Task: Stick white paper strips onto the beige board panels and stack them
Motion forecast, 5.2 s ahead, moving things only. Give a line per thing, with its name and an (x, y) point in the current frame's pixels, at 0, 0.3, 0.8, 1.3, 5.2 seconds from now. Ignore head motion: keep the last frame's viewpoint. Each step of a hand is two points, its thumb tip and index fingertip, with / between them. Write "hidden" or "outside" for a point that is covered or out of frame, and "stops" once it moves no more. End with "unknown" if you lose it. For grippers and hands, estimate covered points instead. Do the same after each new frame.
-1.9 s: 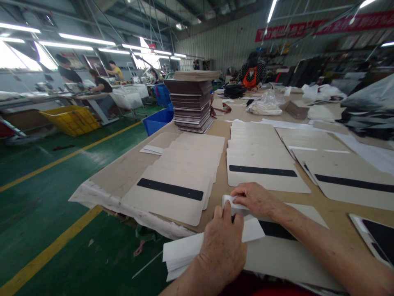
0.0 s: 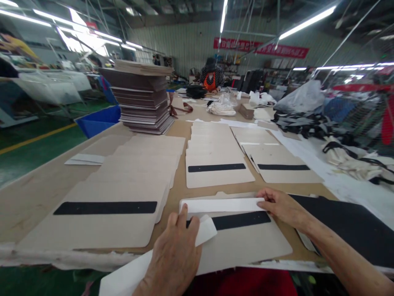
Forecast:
bundle of white paper strips: (157, 261) (159, 258) (160, 257) (157, 259) outside
white paper strip: (223, 205) (220, 203) (221, 203) (219, 200) (318, 197)
beige panel with black stripe: (283, 164) (283, 164) (283, 164) (283, 164) (232, 223)
left hand: (193, 239)/(196, 226) (190, 240)/(195, 226) (192, 239)/(195, 226) (192, 235)/(195, 209) outside/(190, 290)
right hand: (258, 203)/(258, 202) (256, 196)/(257, 195) (256, 195)/(257, 194) (244, 214)/(224, 200) (278, 239)/(274, 234)

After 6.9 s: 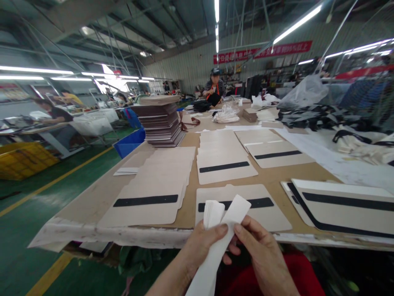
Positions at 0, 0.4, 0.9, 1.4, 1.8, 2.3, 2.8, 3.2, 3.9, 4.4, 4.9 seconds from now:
bundle of white paper strips: (208, 245) (207, 243) (188, 242) (184, 238) (185, 237) (183, 235) (181, 231) (184, 228) (185, 227) (181, 228) (179, 229)
white paper strip: (217, 251) (234, 239) (258, 191) (228, 188) stops
left hand: (229, 225)/(234, 232) (227, 233)/(228, 239) (203, 226)/(211, 211) (203, 219)/(206, 215) (207, 220)/(207, 211) (206, 221)/(208, 212) (202, 218)/(207, 213) (201, 218)/(208, 214) (201, 218)/(207, 210) (204, 210)/(208, 195) (203, 210)/(206, 198)
right hand: (239, 222)/(236, 225) (254, 206)/(253, 211) (238, 184)/(238, 186) (211, 187)/(211, 189) (211, 189)/(211, 190) (236, 187)/(230, 181) (259, 184)/(259, 181) (259, 183)/(260, 180) (258, 182)/(259, 182) (252, 194)/(232, 185) (270, 194)/(252, 186)

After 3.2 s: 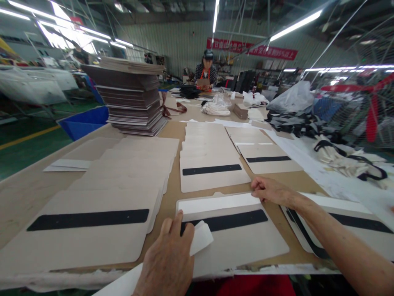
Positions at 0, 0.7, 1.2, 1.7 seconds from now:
bundle of white paper strips: (154, 268) (155, 265) (149, 267) (145, 269)
left hand: (182, 249)/(191, 238) (181, 248)/(190, 231) (187, 236)/(193, 209) (184, 234)/(189, 214)
right hand: (253, 193)/(254, 190) (252, 192)/(253, 193) (248, 210)/(223, 195) (267, 210)/(246, 197)

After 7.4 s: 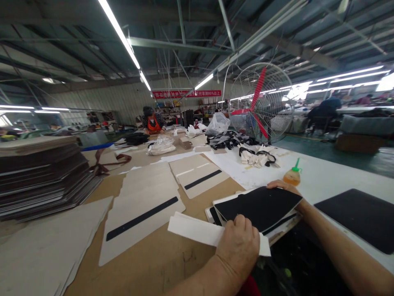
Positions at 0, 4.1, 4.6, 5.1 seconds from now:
beige panel with black stripe: (259, 207) (253, 217) stops
beige panel with black stripe: (203, 178) (222, 177) (152, 208) (144, 288)
right hand: (272, 193)/(269, 190) (241, 167)/(243, 163) (189, 192)/(197, 186) (194, 283)/(205, 251)

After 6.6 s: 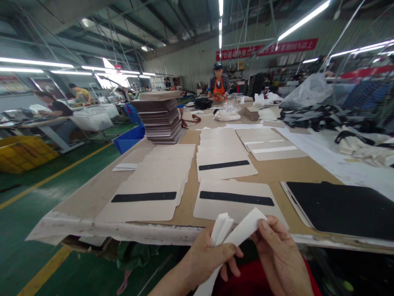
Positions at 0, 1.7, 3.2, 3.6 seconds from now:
bundle of white paper strips: (215, 245) (184, 233) (181, 233) (176, 233)
white paper strip: (227, 247) (279, 199) (232, 189) (233, 191)
left hand: (241, 245)/(241, 249) (206, 211)/(210, 208) (209, 215)/(209, 207) (207, 213)/(208, 206)
right hand: (257, 225)/(256, 231) (257, 185)/(255, 181) (218, 190)/(216, 187) (261, 189)/(261, 188)

